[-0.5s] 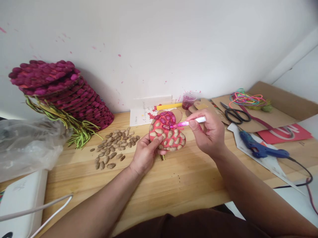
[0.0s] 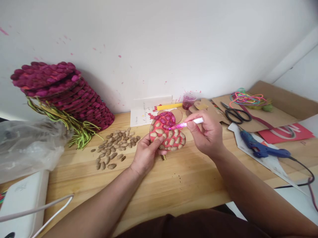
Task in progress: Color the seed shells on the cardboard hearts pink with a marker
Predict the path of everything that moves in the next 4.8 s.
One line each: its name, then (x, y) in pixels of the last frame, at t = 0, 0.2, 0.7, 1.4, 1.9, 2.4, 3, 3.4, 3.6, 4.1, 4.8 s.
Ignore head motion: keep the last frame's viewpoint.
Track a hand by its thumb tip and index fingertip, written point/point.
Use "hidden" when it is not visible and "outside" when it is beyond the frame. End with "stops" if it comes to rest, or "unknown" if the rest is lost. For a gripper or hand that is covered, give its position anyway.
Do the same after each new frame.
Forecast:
white marker with pink tip: (187, 124) (190, 121) (189, 123) (187, 123) (187, 124) (188, 122) (183, 126) (183, 130) (180, 131) (186, 123) (186, 124)
right hand: (189, 122)/(186, 123) (191, 119)/(189, 120) (191, 120)/(188, 121) (189, 122)/(187, 123) (190, 121)/(187, 122) (190, 120)/(188, 121) (184, 124)/(182, 125) (180, 131)/(177, 130) (179, 132)/(176, 131) (188, 121)/(185, 122) (186, 123)/(184, 123)

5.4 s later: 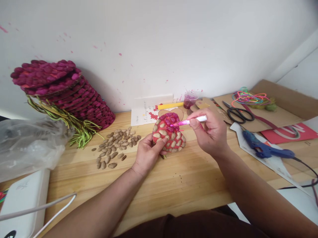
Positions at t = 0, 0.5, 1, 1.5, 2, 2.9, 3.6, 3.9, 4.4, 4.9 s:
white marker with pink tip: (190, 122) (190, 122) (192, 120) (188, 123) (190, 124) (190, 122) (191, 123) (189, 123) (208, 105) (202, 88)
right hand: (191, 120)/(188, 121) (191, 119)/(188, 120) (192, 118)/(190, 120) (191, 119)/(188, 121) (190, 121)/(189, 124) (192, 120)/(190, 121) (193, 121)/(192, 123) (191, 122)/(189, 123) (217, 95)/(211, 100) (201, 83)/(201, 87)

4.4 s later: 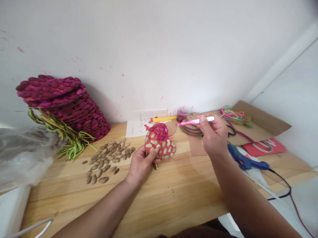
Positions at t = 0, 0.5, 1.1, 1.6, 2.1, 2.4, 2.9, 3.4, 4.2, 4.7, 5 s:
red cardboard heart covered with seed shells: (160, 142) (162, 142) (163, 143) (164, 145) stops
white marker with pink tip: (196, 121) (192, 105) (187, 107) (189, 106) (178, 137) (177, 141) (175, 142) (173, 145) (173, 145) (176, 143) (176, 141)
left hand: (163, 147)/(159, 146) (164, 149)/(160, 146) (164, 149)/(161, 148) (164, 148)/(160, 151) (165, 149)/(160, 153) stops
right hand: (203, 114)/(198, 117) (192, 100)/(192, 104) (186, 105)/(187, 108) (188, 104)/(189, 106) (180, 133)/(179, 133) (177, 141)/(174, 138) (174, 143)/(171, 141) (173, 145)/(169, 145) (172, 145)/(169, 145) (175, 144)/(173, 141) (176, 142)/(175, 140)

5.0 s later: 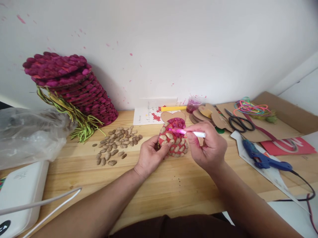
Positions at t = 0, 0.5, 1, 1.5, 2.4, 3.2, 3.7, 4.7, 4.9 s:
white marker with pink tip: (187, 132) (192, 131) (190, 132) (194, 132) (194, 131) (195, 130) (191, 130) (183, 136) (184, 135)
right hand: (187, 134)/(186, 131) (191, 132)/(189, 129) (191, 133)/(189, 131) (194, 132)/(192, 130) (194, 132)/(192, 130) (193, 132)/(191, 129) (191, 131)/(189, 129) (183, 138)/(179, 136) (184, 136)/(180, 135)

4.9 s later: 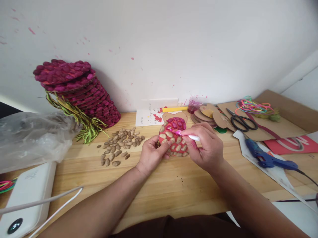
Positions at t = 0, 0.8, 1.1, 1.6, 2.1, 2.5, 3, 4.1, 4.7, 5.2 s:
white marker with pink tip: (185, 135) (188, 132) (187, 131) (187, 133) (188, 130) (190, 128) (191, 127) (189, 129) stops
right hand: (185, 136)/(181, 135) (187, 134)/(184, 131) (187, 133)/(183, 131) (187, 134)/(183, 132) (189, 131)/(187, 128) (192, 127)/(189, 125) (193, 126)/(190, 125) (189, 131)/(186, 128) stops

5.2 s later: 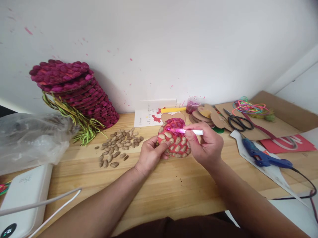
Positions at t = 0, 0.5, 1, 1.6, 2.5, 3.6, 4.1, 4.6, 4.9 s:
white marker with pink tip: (187, 131) (191, 126) (189, 128) (203, 117) (197, 99) (205, 95) (188, 130) (196, 135) (194, 137)
left hand: (174, 141)/(169, 144) (174, 141)/(169, 143) (174, 141)/(169, 143) (173, 140)/(169, 142) (176, 141)/(172, 144) (176, 141)/(173, 145) (173, 142)/(170, 146) (172, 142)/(168, 152) (171, 143)/(168, 151)
right hand: (187, 132)/(184, 129) (192, 125)/(190, 124) (191, 127)/(189, 125) (209, 113)/(204, 114) (195, 97)/(196, 100) (206, 92)/(206, 94) (190, 131)/(187, 127) (195, 138)/(194, 133) (193, 139)/(191, 137)

